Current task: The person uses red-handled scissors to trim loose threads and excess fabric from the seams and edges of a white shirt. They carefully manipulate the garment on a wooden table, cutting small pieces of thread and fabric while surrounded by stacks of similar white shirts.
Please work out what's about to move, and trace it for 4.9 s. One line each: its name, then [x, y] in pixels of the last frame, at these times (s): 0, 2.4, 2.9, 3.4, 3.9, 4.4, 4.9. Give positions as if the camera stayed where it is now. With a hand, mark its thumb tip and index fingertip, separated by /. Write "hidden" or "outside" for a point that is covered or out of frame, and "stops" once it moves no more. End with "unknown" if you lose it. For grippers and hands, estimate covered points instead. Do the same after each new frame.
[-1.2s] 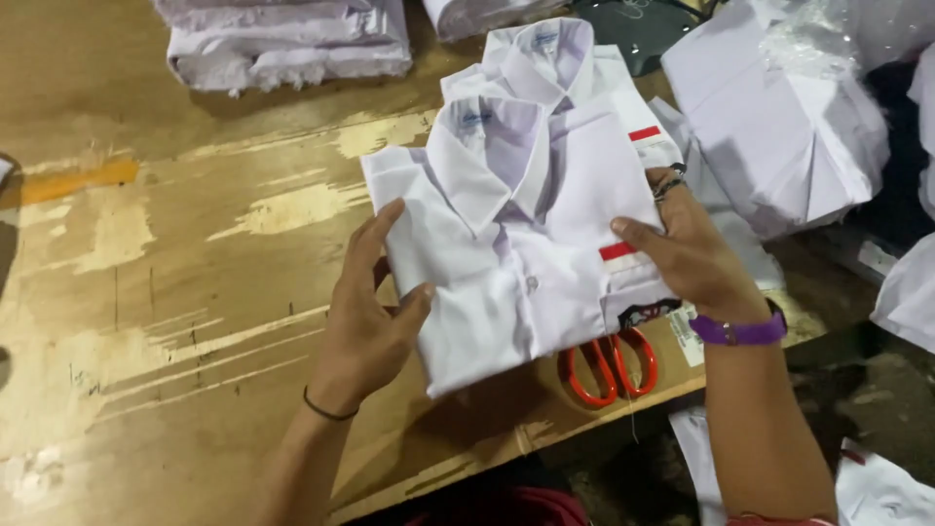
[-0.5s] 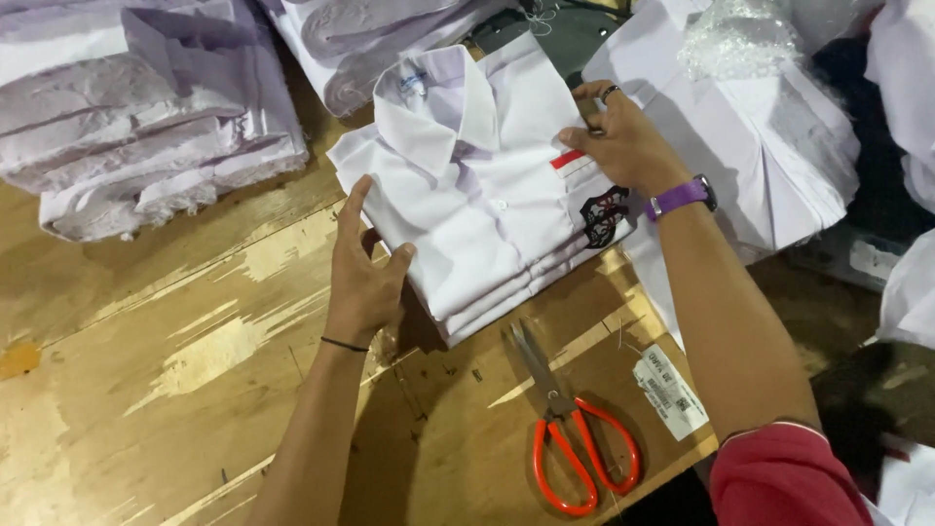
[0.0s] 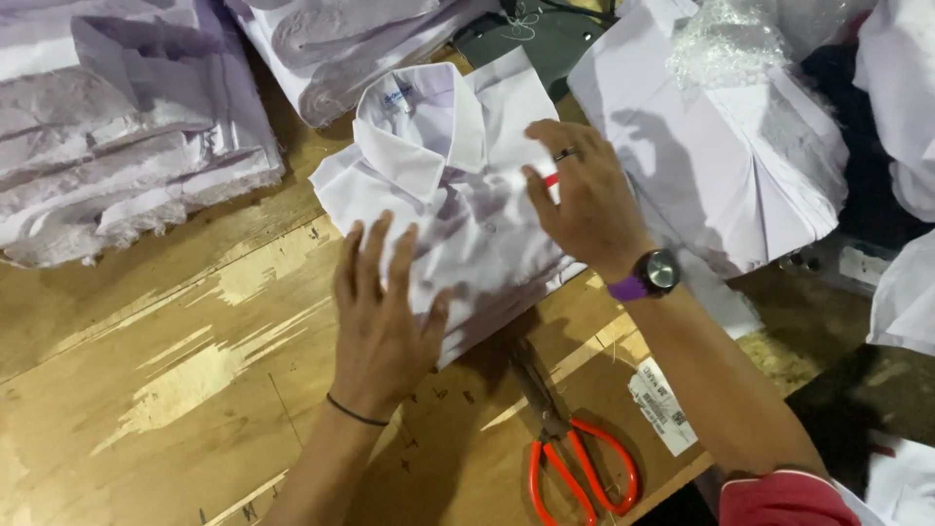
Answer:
right hand: [529, 168]/[528, 136] [489, 432]/[488, 386] [468, 445]/[462, 398] outside outside outside outside

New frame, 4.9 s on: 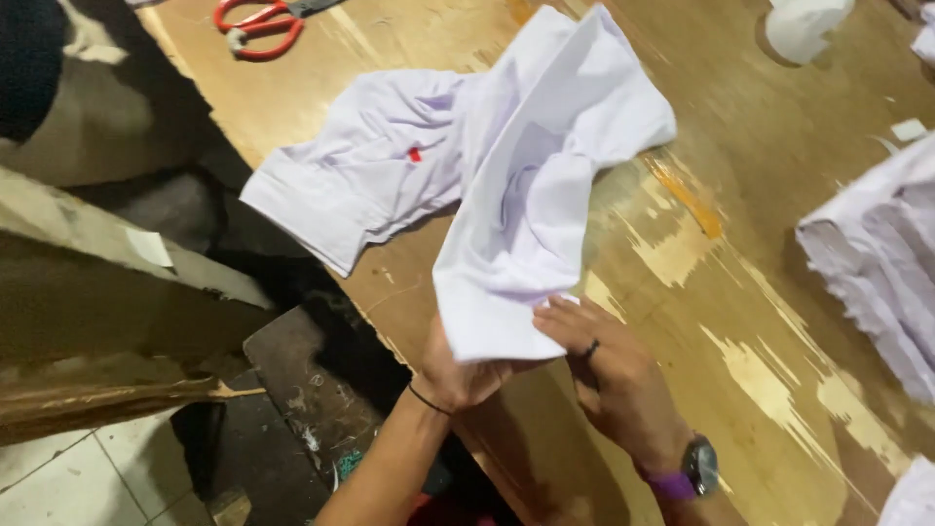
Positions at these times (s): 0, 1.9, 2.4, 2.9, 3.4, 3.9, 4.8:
loose white collared shirt: [541, 190] [677, 406] [699, 409] [716, 438] [766, 459] outside [641, 428]
left hand: [464, 277]/[529, 268] [607, 512]/[589, 476] outside/[617, 471] outside/[725, 511] [658, 386]/[679, 386] [724, 374]/[730, 368] [647, 262]/[635, 245]
right hand: [564, 346]/[535, 323] outside unknown

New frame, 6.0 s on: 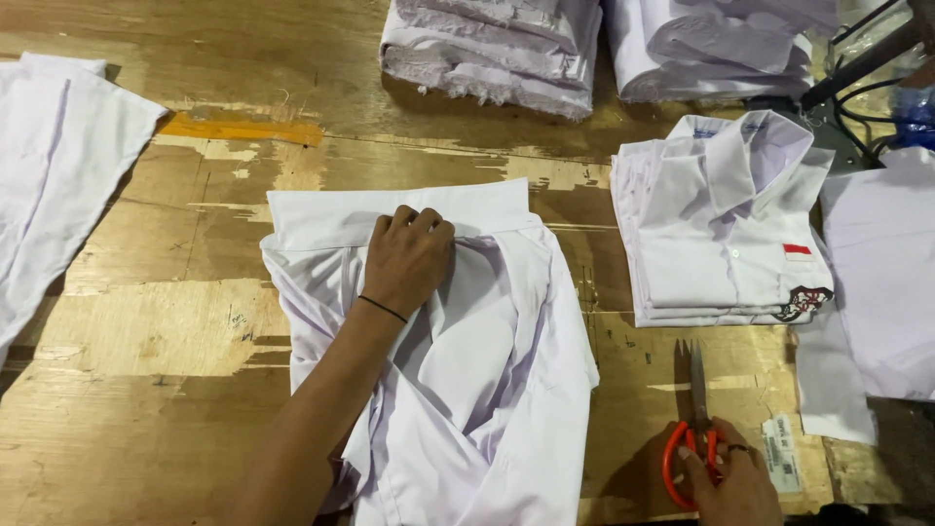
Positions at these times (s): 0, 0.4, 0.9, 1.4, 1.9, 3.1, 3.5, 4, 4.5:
red-handled scissors: [697, 421] [713, 426] [528, 252] [530, 249] [532, 247] [603, 240] [624, 256] [647, 254] [618, 249]
left hand: [438, 232]/[437, 242] [440, 233]/[440, 237] [445, 246]/[449, 231] [438, 233]/[448, 227] [440, 230]/[450, 227] [133, 188]/[63, 80] [462, 231]/[474, 188] [512, 198]/[518, 177] [512, 184]/[510, 188]
right hand: [684, 443]/[715, 422] [719, 484]/[736, 427] [550, 289]/[546, 236] [542, 292]/[544, 252] [540, 287]/[538, 249] [598, 250]/[612, 219] [601, 265]/[623, 237] [611, 272]/[628, 254] [588, 279]/[609, 272]

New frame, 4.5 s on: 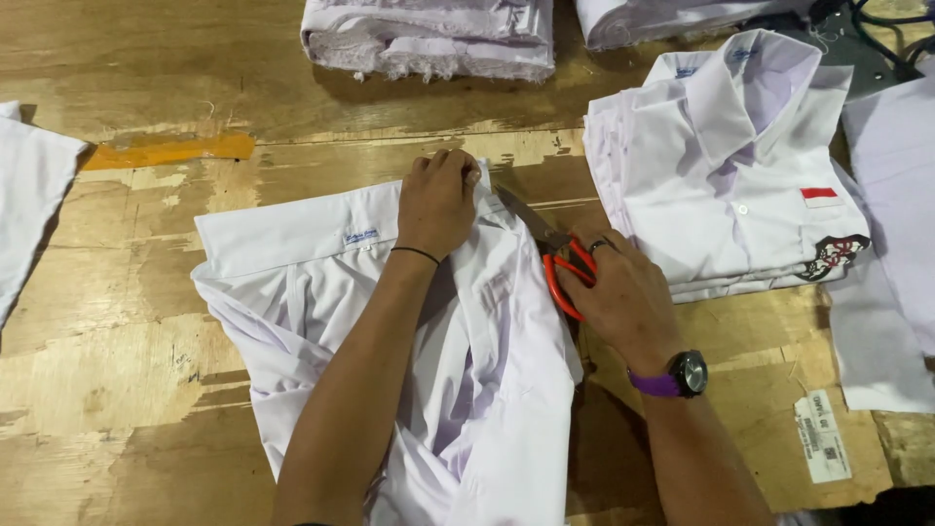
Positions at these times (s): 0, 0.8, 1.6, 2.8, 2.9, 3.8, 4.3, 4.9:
loose white collared shirt: [438, 351] [439, 352] [430, 354] [441, 345] [440, 345] [434, 343] [432, 355] [346, 377]
red-handled scissors: [554, 244] [548, 247] [547, 246] [555, 244] [557, 244] [552, 239] [576, 242] [604, 286]
left hand: [470, 178]/[470, 181] [470, 177]/[473, 180] [424, 148]/[430, 150] [482, 188]/[482, 184] [484, 190]/[484, 186] [481, 184]/[482, 186] [464, 143]/[468, 124] [412, 457]/[355, 380]
right hand: [556, 270]/[582, 258] [551, 275]/[568, 236] [550, 267]/[567, 231] [560, 269]/[578, 236] [555, 271]/[576, 236] [552, 268]/[566, 232] [578, 263]/[601, 270] [591, 273]/[594, 267]

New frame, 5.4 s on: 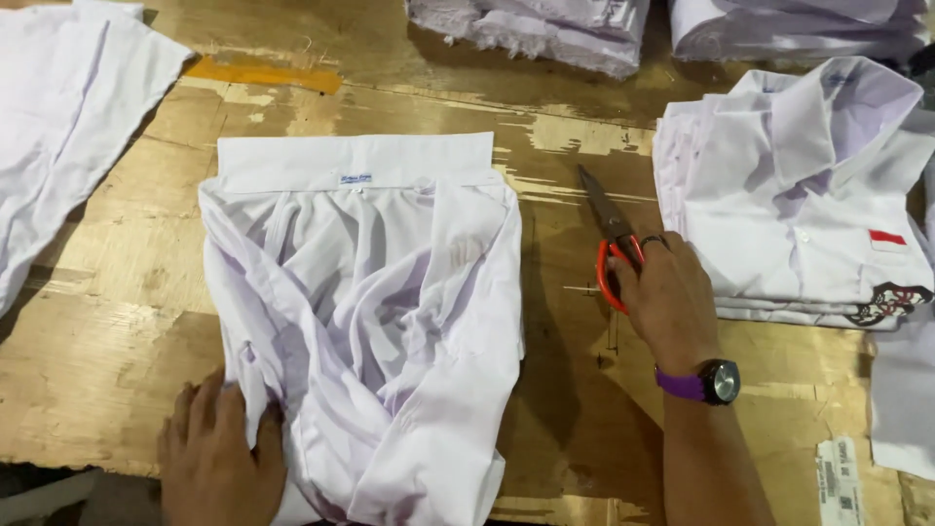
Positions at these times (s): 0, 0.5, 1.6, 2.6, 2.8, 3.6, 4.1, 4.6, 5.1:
loose white collared shirt: [365, 321] [399, 230] [369, 194] [245, 119] [326, 217] [360, 265] [370, 246] stops
left hand: [269, 417]/[239, 394] [262, 212]/[273, 203] outside/[33, 288] outside [85, 471]/[122, 462] [208, 336]/[146, 279] [149, 230]/[79, 174] [384, 290]/[370, 210] [373, 314]/[322, 212]
right hand: [621, 258]/[634, 264] [621, 233]/[651, 260] [624, 130]/[632, 125] [489, 105]/[492, 72] [509, 170]/[520, 141] [582, 221]/[541, 212] [484, 297]/[478, 223] [441, 246]/[418, 187] [447, 293]/[450, 203]

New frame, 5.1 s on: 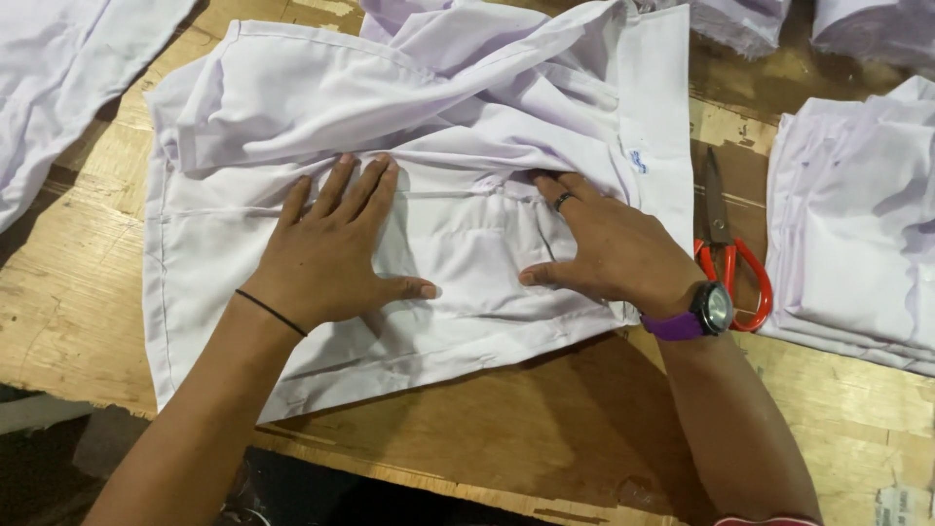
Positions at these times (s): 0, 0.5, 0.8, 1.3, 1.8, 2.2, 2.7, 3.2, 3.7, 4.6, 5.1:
loose white collared shirt: [424, 205] [416, 207] [411, 209] [403, 213] [407, 219] [406, 219] [406, 223] [409, 220] [416, 216] [420, 217] [437, 216]
red-handled scissors: [720, 240] [720, 240] [720, 240] [719, 239] [793, 258] [617, 300] [595, 307] [590, 301] [612, 258] [588, 259] [660, 241]
left hand: [435, 288]/[393, 165] [493, 214]/[497, 215] [487, 222]/[498, 217] [496, 219]/[495, 225] [489, 229]/[495, 228] [479, 231]/[496, 230] [485, 229]/[492, 234] [493, 227]/[494, 234] [477, 176]/[484, 175] [470, 165]/[480, 159] [530, 443]/[589, 444]
right hand: [522, 280]/[536, 178] [523, 280]/[544, 188] [554, 270]/[558, 195] [717, 295]/[728, 263] [785, 317]/[857, 265] [634, 363]/[666, 270] [608, 344]/[616, 287] [601, 343]/[607, 287] [626, 298]/[638, 237] [599, 296]/[612, 235] [661, 281]/[692, 234]

